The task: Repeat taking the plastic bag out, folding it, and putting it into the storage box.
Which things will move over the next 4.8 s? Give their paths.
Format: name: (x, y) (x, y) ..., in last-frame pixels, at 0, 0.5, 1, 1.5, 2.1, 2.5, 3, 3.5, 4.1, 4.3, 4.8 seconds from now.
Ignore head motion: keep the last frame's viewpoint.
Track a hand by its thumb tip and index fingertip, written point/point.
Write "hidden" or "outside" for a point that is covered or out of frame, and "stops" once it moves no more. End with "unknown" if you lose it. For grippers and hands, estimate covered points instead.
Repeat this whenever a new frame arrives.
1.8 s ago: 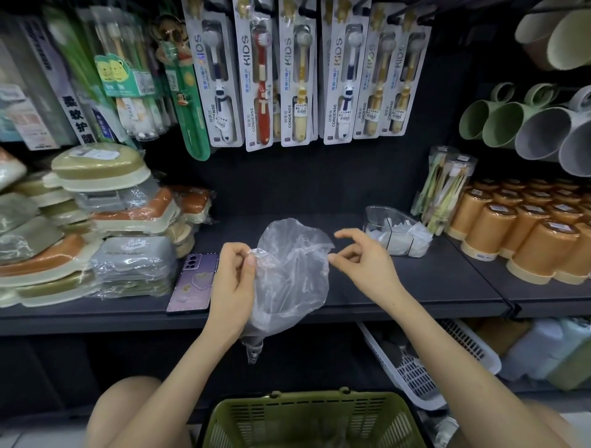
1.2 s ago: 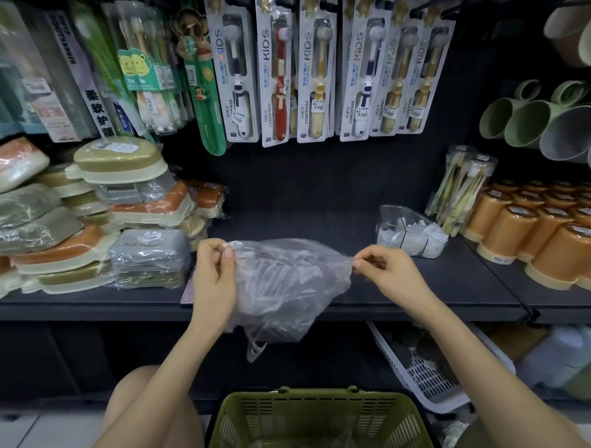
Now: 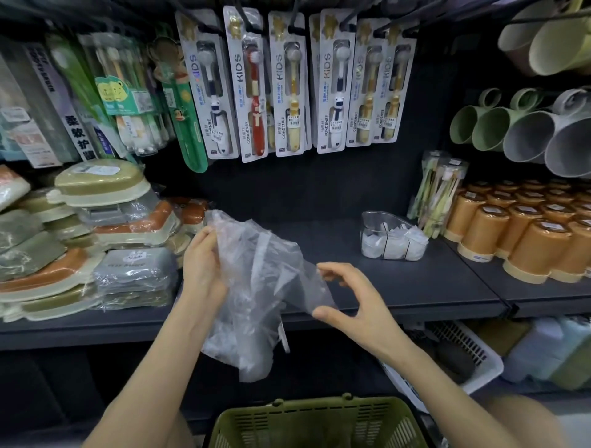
translucent plastic bag: (257, 286) (245, 298) (261, 303) (264, 296) (256, 290) (287, 262) (294, 257) (295, 264) (293, 271) (291, 272) (294, 276)
left hand: (233, 233)/(227, 234) (188, 237)/(194, 231) (216, 234)/(222, 243) (211, 233)/(212, 236) (203, 230)/(202, 231) (224, 220)/(231, 230) (257, 269)/(251, 291) (256, 279)/(254, 278) (231, 282)/(233, 281) (233, 285)/(232, 275) (254, 276)/(249, 278)
right hand: (310, 311)/(313, 267) (337, 298)/(339, 304) (362, 270)/(379, 296) (383, 261)/(370, 273) (349, 271)/(352, 264) (332, 240)/(334, 229) (313, 286)/(317, 279) (326, 288)/(327, 280) (380, 278)/(389, 272) (379, 291)/(392, 283) (351, 268)/(352, 262)

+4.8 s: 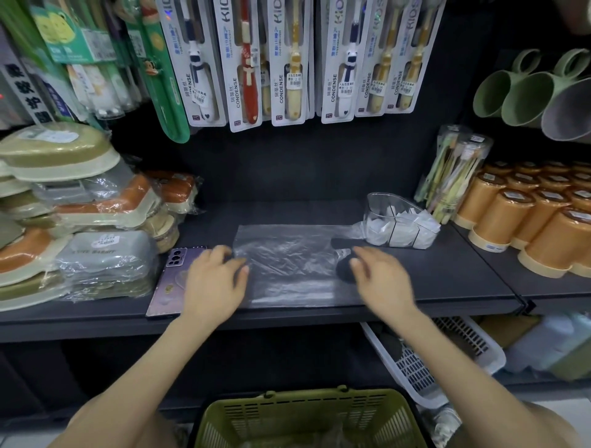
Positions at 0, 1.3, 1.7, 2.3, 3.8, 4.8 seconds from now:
translucent plastic bag: (291, 266) (276, 270) (279, 275) (270, 285) (284, 282) (292, 282)
left hand: (245, 267)/(239, 267) (260, 241)/(251, 225) (251, 265)/(253, 272) (197, 242)/(230, 260) (261, 284)/(244, 254) (265, 287)/(247, 253)
right hand: (355, 259)/(356, 251) (289, 250)/(292, 243) (300, 315)/(305, 320) (293, 261)/(296, 271) (290, 237)/(290, 231) (315, 295)/(316, 300)

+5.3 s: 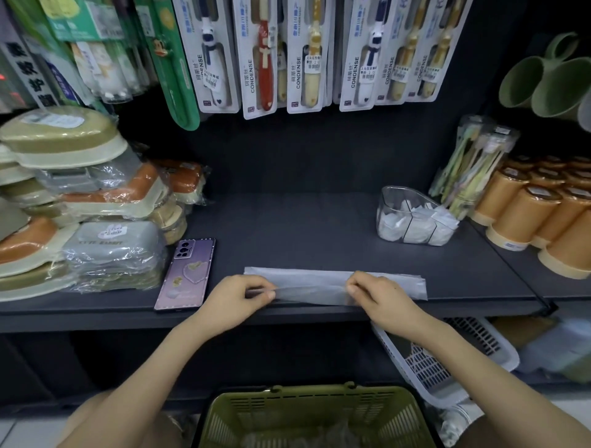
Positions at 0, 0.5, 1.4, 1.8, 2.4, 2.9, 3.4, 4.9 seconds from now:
translucent plastic bag: (319, 286) (313, 282) (314, 282) (334, 285) (339, 290) (329, 283) (306, 258) (326, 277)
left hand: (276, 292)/(275, 298) (267, 264)/(260, 280) (312, 282)/(295, 254) (312, 283)/(296, 253) (312, 280)/(305, 248) (343, 295)/(346, 273) (309, 268)/(312, 266) unknown
right hand: (347, 282)/(351, 295) (340, 272)/(351, 286) (320, 279)/(317, 269) (375, 281)/(371, 262) (374, 288)/(373, 292) (360, 284)/(354, 281) (325, 265)/(327, 264) (341, 276)/(339, 267)

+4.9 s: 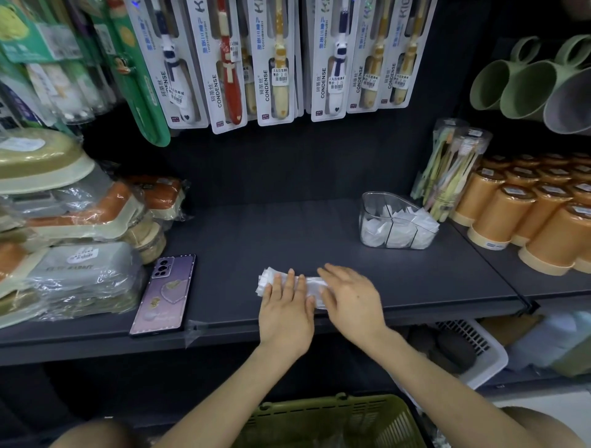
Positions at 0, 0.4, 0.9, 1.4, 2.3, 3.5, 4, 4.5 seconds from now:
translucent plastic bag: (309, 288) (301, 291) (309, 292) (303, 291) (312, 282) (323, 278) (335, 281) (349, 262)
right hand: (324, 286)/(322, 277) (322, 293)/(318, 274) (347, 291)/(357, 304) (337, 287)/(340, 293) (316, 279)/(311, 275) (345, 266)/(338, 272) (344, 256)/(342, 258) (362, 257)/(361, 248)

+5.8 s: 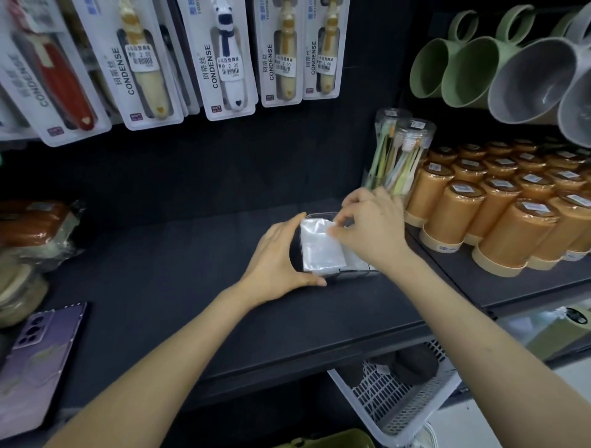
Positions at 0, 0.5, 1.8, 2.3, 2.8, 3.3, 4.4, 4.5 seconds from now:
translucent plastic bag: (321, 246) (313, 264) (311, 256) hidden hidden hidden hidden hidden
clear divided storage box: (344, 254) (341, 262) (333, 255) (330, 231) stops
left hand: (327, 281)/(303, 208) (331, 299)/(308, 226) (322, 283)/(295, 219) (312, 245)/(281, 203) (232, 389)/(219, 327) outside/(160, 389) outside outside
right hand: (330, 224)/(333, 225) (332, 256)/(334, 257) (346, 266)/(352, 252) (351, 307)/(361, 319) (354, 308)/(360, 288) outside outside outside

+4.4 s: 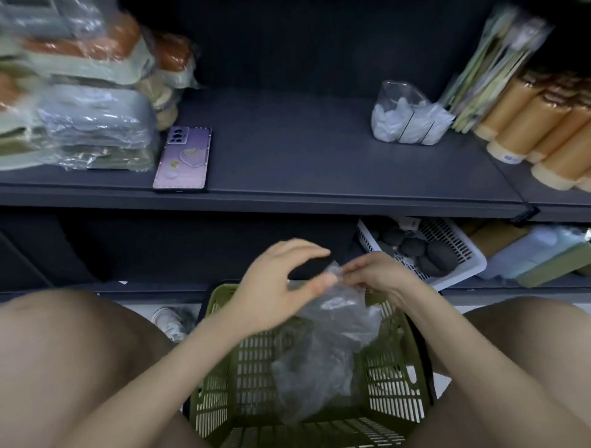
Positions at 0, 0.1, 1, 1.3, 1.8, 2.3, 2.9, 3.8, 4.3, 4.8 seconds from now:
translucent plastic bag: (323, 342) (323, 337) (324, 215) (325, 209) (372, 138) (352, 114) (368, 142) (354, 166) (329, 172) (373, 198)
left hand: (336, 275)/(331, 250) (346, 304)/(342, 253) (244, 129)/(259, 161) (253, 124)/(247, 145) (360, 200)/(335, 139) (314, 110)/(312, 122) (310, 74)/(300, 114) (303, 131)/(307, 131) (251, 87)/(231, 139) (351, 101)/(356, 119)
right hand: (335, 282)/(337, 277) (336, 269)/(335, 265) (352, 231)/(358, 237) (397, 160)/(396, 178) (383, 89)/(385, 98) (377, 109)/(380, 93) (396, 91)/(421, 120) (357, 166)/(366, 154) (401, 129)/(400, 132) (400, 95)/(392, 87)

